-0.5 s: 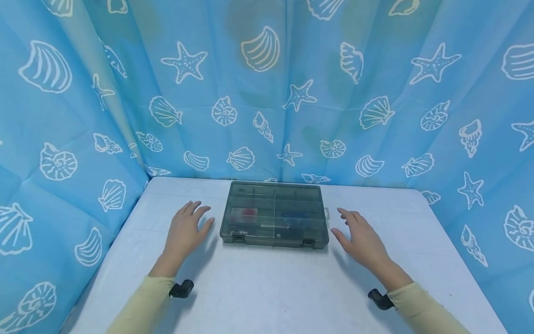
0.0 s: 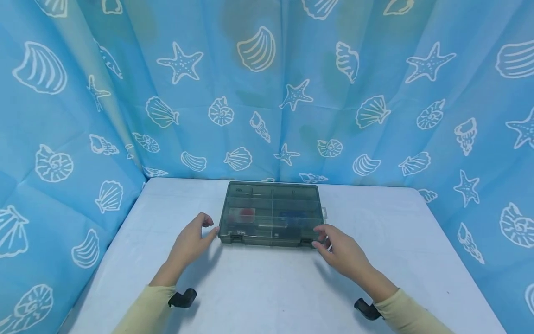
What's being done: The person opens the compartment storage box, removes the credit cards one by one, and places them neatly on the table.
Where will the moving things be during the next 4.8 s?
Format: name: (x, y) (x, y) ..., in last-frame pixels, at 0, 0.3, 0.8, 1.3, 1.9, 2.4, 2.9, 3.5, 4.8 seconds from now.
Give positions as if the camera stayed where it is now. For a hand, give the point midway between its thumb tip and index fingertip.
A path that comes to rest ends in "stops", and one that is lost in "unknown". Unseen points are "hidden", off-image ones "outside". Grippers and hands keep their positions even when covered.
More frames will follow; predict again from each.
left hand: (221, 223) (225, 225) (230, 217) stops
right hand: (316, 235) (304, 245) (287, 254) (272, 251) (258, 246) (247, 245) (241, 244) stops

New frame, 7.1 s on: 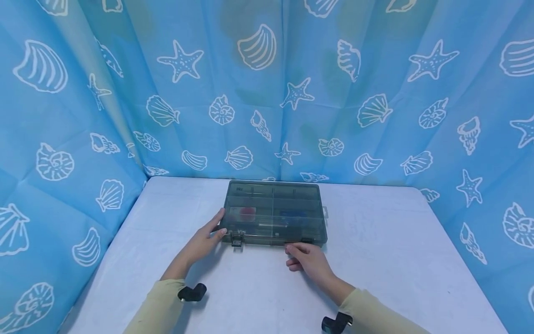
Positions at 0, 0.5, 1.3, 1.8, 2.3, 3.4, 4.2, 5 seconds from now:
translucent gray compartment storage box: (273, 214) (273, 213) (273, 213) (273, 214) (273, 213) (273, 214) (272, 218) (270, 232)
right hand: (289, 244) (300, 244) (307, 241) (307, 246) (319, 245) (322, 230) (325, 227) (329, 221)

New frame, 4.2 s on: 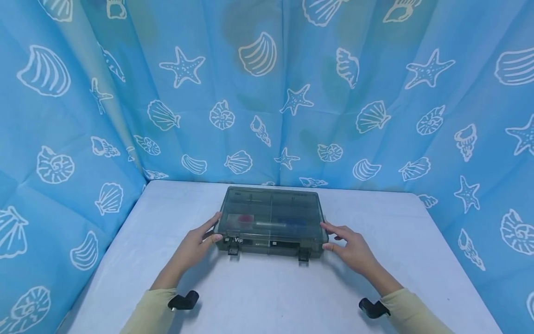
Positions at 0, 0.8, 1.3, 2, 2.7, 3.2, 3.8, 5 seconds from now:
translucent gray compartment storage box: (271, 223) (269, 236) (267, 251) (267, 255) (267, 253) stops
left hand: (228, 220) (222, 215) (217, 212) (215, 204) (216, 190) (220, 176) (220, 171) (224, 181)
right hand: (324, 232) (328, 225) (331, 220) (335, 212) (334, 200) (332, 187) (329, 180) (324, 195)

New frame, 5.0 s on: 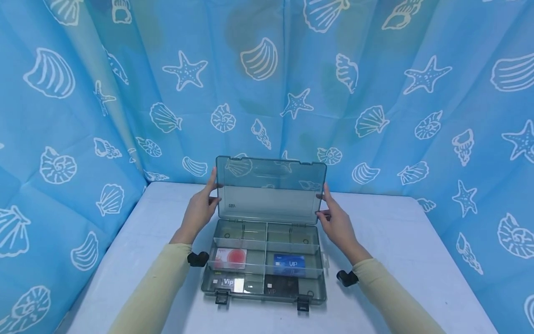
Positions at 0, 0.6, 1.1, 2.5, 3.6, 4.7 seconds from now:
left hand: (224, 183) (224, 194) (224, 204) (224, 213) (222, 220) (220, 239)
right hand: (323, 197) (319, 207) (317, 211) (315, 222) (318, 228) (314, 244)

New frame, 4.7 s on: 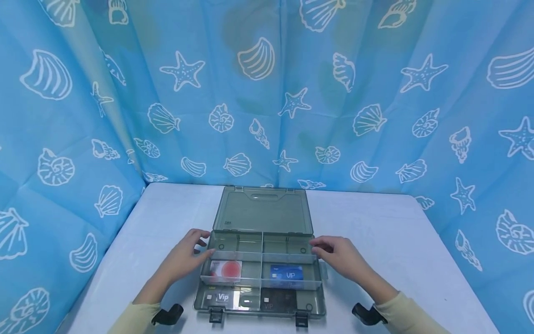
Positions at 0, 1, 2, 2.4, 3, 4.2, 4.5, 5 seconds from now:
blue VIP card: (287, 275) (287, 275) (286, 274) (279, 274) (278, 274) (273, 268) stops
left hand: (219, 239) (221, 255) stops
right hand: (313, 243) (307, 255) (299, 263) (293, 262) (294, 260) (284, 248) (281, 251) (277, 256)

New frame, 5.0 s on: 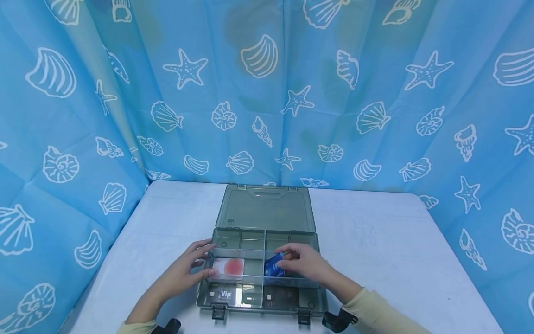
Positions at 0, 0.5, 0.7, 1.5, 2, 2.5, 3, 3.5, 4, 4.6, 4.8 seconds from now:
blue VIP card: (275, 265) (277, 265) (279, 265) (288, 264) (304, 259) (324, 253) (338, 250) (351, 248) (350, 254) stops
right hand: (279, 254) (280, 253) (282, 253) (297, 251) (315, 245) (332, 240) (345, 238) (358, 237) (358, 243) stops

